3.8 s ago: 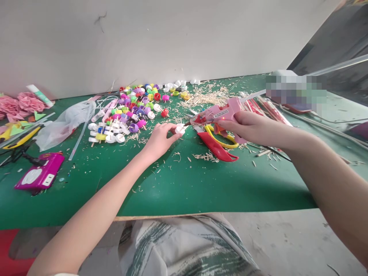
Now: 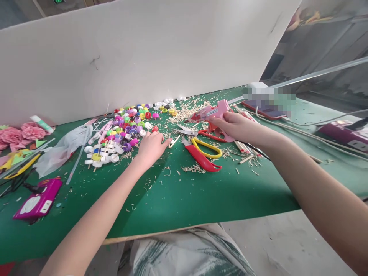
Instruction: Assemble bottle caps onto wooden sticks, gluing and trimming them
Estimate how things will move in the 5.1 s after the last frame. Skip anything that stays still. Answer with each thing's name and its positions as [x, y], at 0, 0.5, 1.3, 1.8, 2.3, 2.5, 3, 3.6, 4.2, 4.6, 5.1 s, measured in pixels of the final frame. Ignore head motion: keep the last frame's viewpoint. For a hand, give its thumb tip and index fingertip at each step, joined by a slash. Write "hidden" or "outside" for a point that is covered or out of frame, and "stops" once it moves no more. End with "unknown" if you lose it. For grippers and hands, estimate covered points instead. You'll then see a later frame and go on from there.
pink hot glue gun: [215, 113] [212, 117] [191, 139] [188, 142] [187, 142] [186, 142] [187, 142] [188, 141] [189, 139] [190, 139] [191, 137]
white bottle cap: hidden [167, 141] [163, 153] stops
left hand: [172, 138]/[163, 147] [170, 141]/[167, 144] [164, 156]/[164, 153] [165, 156]/[163, 152] stops
right hand: [208, 118]/[222, 128] [204, 123]/[219, 133] [188, 146]/[208, 149] [184, 148]/[205, 150] [184, 148]/[203, 153] [183, 149]/[204, 152] [183, 148]/[204, 153] [183, 148]/[204, 151] [184, 146]/[204, 152] [184, 145]/[205, 150] [185, 146]/[206, 149]

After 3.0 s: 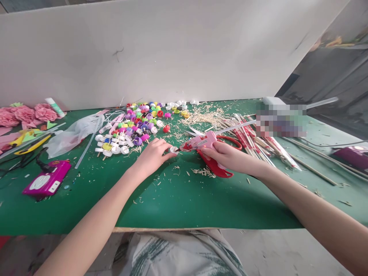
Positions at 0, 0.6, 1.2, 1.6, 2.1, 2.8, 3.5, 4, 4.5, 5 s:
pink hot glue gun: [202, 142] [204, 141] [205, 140] [206, 139] [207, 138] [210, 138] stops
right hand: [199, 147]/[217, 156] [200, 147]/[217, 154] [200, 146]/[218, 155] [201, 145]/[220, 153] [201, 146]/[220, 152] stops

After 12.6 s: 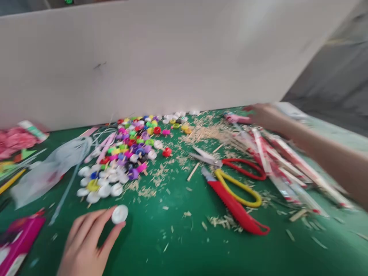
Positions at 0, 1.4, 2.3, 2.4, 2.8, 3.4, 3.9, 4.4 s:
pink hot glue gun: [240, 119] [248, 125] stops
red utility knife: [233, 203] [233, 203] [233, 203] [233, 203] [233, 203] [230, 198] [235, 186] [237, 190]
short wooden stick: [193, 171] [193, 171] [193, 171] [193, 171] [193, 171] [193, 171] [194, 169] [182, 173]
left hand: [120, 228]/[118, 215] [101, 207]/[91, 210] [88, 210]/[87, 212] [84, 213]/[86, 211] [142, 253]/[147, 254] [179, 221]/[175, 222] [195, 180]/[188, 179] [175, 181]/[175, 188]
right hand: [239, 114]/[239, 116] [242, 179]/[233, 178] [235, 180]/[225, 179] [236, 179]/[227, 178] [218, 189]/[240, 198] [222, 197]/[236, 198] [229, 184]/[236, 186] [229, 183]/[230, 179]

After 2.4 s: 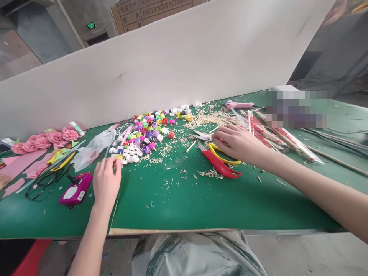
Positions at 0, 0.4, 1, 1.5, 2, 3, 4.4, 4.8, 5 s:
red utility knife: [218, 163] [218, 163] [216, 159] [219, 148] [219, 150] [219, 149] [229, 139] [218, 140] [209, 142]
short wooden stick: [191, 146] [191, 146] [191, 146] [191, 144] [182, 146] [175, 144] [175, 147] [177, 151] [179, 148]
left hand: [118, 160]/[119, 163] [151, 173]/[154, 176] [171, 159]/[171, 164] [189, 148]/[186, 149] [175, 149]/[175, 153] [168, 147]/[168, 151] [169, 148]/[171, 150] [171, 151]/[171, 158] [174, 151]/[173, 157]
right hand: [214, 139]/[213, 144] [203, 149]/[222, 157] [208, 155]/[220, 157] [211, 145]/[219, 148] [210, 143]/[214, 142] [217, 152]/[212, 152] [223, 142]/[220, 143] [209, 144]/[211, 141] [203, 146]/[203, 142]

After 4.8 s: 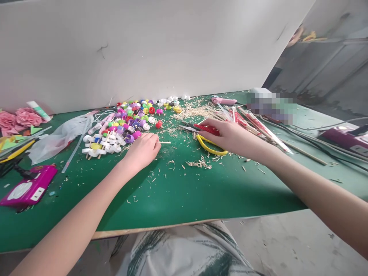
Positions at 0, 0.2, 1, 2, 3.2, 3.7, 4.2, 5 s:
red utility knife: [207, 130] [198, 132] [194, 144] [191, 152] [189, 156] [189, 158] [187, 153] [183, 155]
short wooden stick: [163, 143] [165, 138] [168, 149] [169, 152] [168, 152] [168, 152] [168, 153] [166, 156]
left hand: [157, 141]/[157, 148] [161, 140]/[159, 147] [167, 141]/[168, 143] [174, 142]/[169, 148] [173, 142]/[170, 147] [172, 142]/[170, 148] [172, 142]/[169, 148] [171, 143]/[167, 150]
right hand: [198, 133]/[199, 131] [192, 134]/[191, 132] [192, 146]/[191, 145] [185, 154]/[187, 152] [187, 159]/[179, 149] [193, 159]/[181, 155] [195, 155]/[180, 150] [189, 157]/[175, 151]

